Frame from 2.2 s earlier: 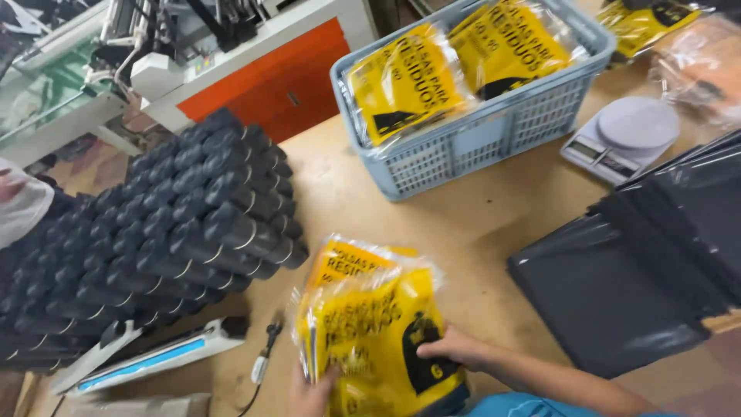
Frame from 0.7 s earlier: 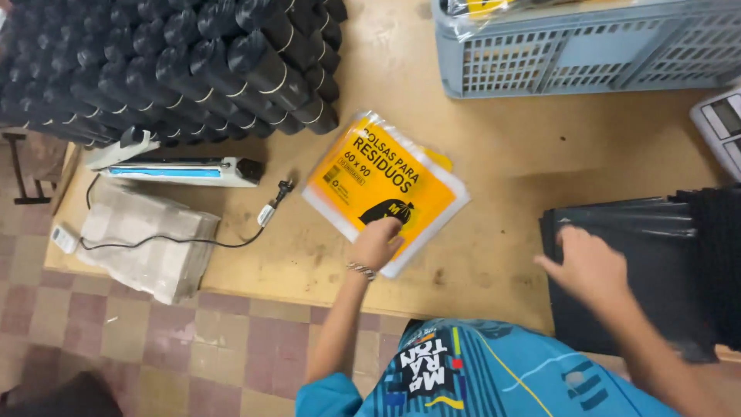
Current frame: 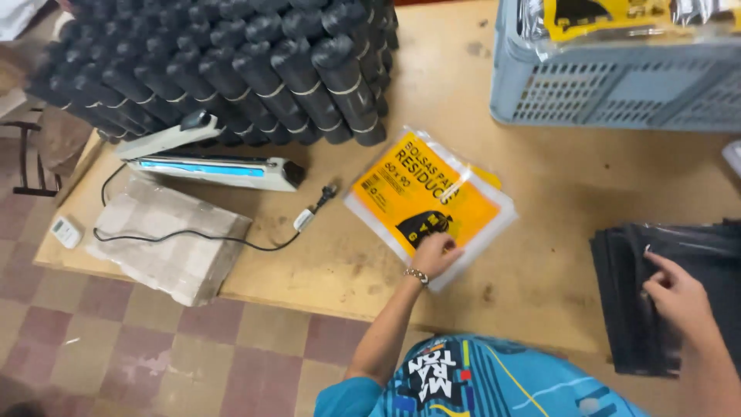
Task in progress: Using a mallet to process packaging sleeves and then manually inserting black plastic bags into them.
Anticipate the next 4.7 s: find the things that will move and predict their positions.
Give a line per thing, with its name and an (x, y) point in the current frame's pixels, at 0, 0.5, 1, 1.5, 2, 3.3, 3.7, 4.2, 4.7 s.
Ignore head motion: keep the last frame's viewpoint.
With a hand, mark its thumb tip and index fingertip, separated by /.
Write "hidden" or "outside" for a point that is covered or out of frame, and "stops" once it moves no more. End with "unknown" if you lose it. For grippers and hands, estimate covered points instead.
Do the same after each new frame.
folded black plastic bags: (677, 295) (524, 276) (522, 281) (544, 291) (523, 296) (455, 288) (447, 282) (445, 274) (380, 245)
yellow printed packaging sleeve: (428, 203) (428, 203) (428, 203) (424, 204) (424, 199) (416, 189) (413, 195) (441, 253) (379, 237)
left hand: (463, 251)/(456, 251) (475, 253)/(467, 240) (503, 255)/(490, 250) (459, 239)/(451, 235) (449, 230)/(443, 226) (454, 233)/(450, 231) (393, 269)/(389, 258) (425, 333)/(415, 309) (332, 258)/(331, 251)
right hand: (648, 287)/(645, 255) (480, 312)/(467, 293) (538, 270)/(549, 241) (588, 285)/(584, 278) (563, 290)/(559, 284) (466, 261)/(469, 252) (477, 228)/(478, 231) (497, 285)/(497, 288) (451, 252)/(446, 252)

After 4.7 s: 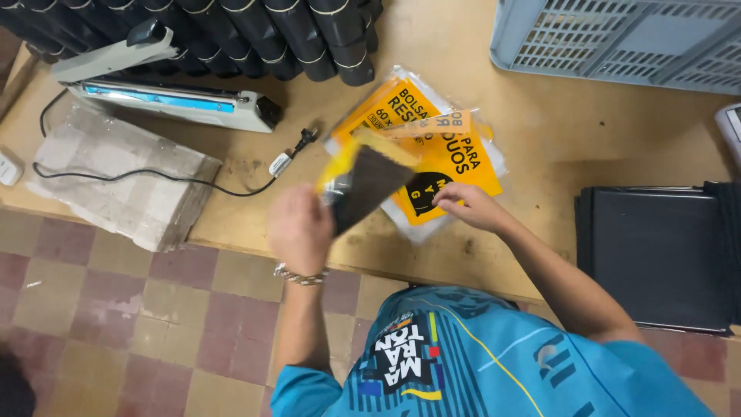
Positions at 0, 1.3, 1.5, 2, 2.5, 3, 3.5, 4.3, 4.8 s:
yellow printed packaging sleeve: (365, 180) (314, 215) stops
folded black plastic bags: (654, 257) (635, 241) (511, 228) (527, 234) (509, 222) (495, 224) (464, 217) (462, 222) hidden
yellow printed packaging sleeve: (423, 151) (423, 151) (423, 151) (414, 140) (411, 134) (415, 131) (422, 126) (463, 198) (450, 190)
left hand: (313, 200)/(312, 191) (474, 186)/(476, 186) (485, 208)/(479, 194) (450, 185)/(443, 176) (445, 174)/(443, 176) (470, 181)/(457, 163) (428, 182)/(434, 173) (444, 270)/(435, 242) (413, 207)/(420, 185)
right hand: (439, 199)/(434, 199) (560, 241)/(561, 248) (478, 257)/(481, 250) (562, 231)/(559, 227) (547, 218)/(547, 215) (526, 216)/(522, 213) (490, 159)/(497, 157) (508, 242)/(502, 248) (468, 208)/(468, 197)

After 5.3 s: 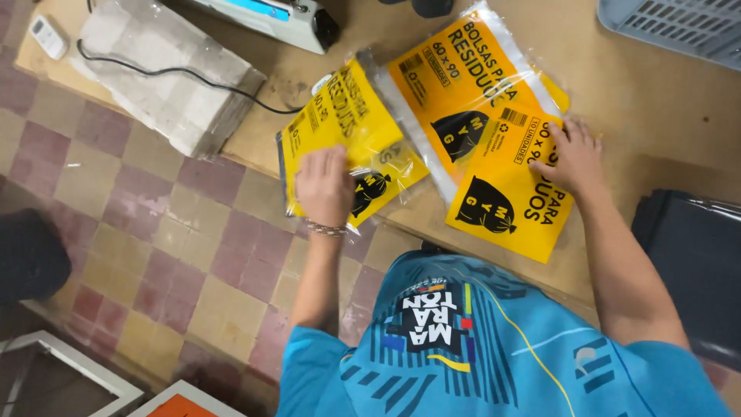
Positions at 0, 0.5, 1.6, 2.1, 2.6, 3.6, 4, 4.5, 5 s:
yellow printed packaging sleeve: (342, 130) (343, 149) stops
yellow printed packaging sleeve: (513, 183) (527, 176) (500, 114) (481, 112) (480, 83) (467, 108) stops
folded black plastic bags: (700, 272) (700, 272) hidden hidden (539, 179) (563, 230) (565, 215) (561, 220) (558, 222)
left hand: (338, 160)/(345, 149) (500, 201)/(508, 175) (501, 167)/(508, 167) (471, 91)/(476, 98) (502, 115)/(510, 105) (480, 162)/(479, 159) (487, 163)/(487, 165) (492, 165)/(491, 165) (492, 160)/(488, 158)
right hand: (529, 164)/(548, 123) (580, 208)/(605, 180) unknown

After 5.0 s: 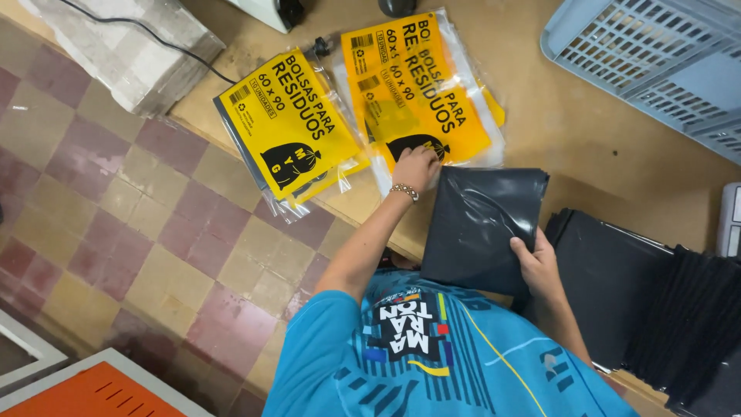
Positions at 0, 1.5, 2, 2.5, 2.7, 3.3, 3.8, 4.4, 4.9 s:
yellow printed packaging sleeve: (419, 110) (439, 192) (444, 191) (270, 96) (275, 107) (282, 116) stops
folded black plastic bags: (484, 229) (443, 219) hidden hidden hidden hidden hidden hidden hidden
yellow printed packaging sleeve: (396, 52) (396, 52) (396, 52) (396, 52) (396, 52) (396, 52) (396, 52) (406, 83) (422, 90)
folded black plastic bags: (611, 290) (611, 290) (611, 290) (611, 290) (611, 290) (600, 284) (485, 231) (482, 224) (496, 215)
left hand: (438, 164)/(435, 163) (394, 264)/(389, 257) (408, 195)/(418, 184) (282, 113)/(287, 119) (307, 154)/(309, 148) (434, 204)/(434, 196) (467, 201)/(469, 184) (414, 135)/(413, 131) (428, 146)/(429, 148)
right hand: (517, 233)/(515, 227) (484, 254)/(491, 249) (522, 231)/(510, 241) (549, 263)/(580, 251) (556, 260)/(577, 253) (552, 260)/(558, 262) (489, 227)/(517, 200) (500, 226)/(504, 209) (522, 214)/(526, 194)

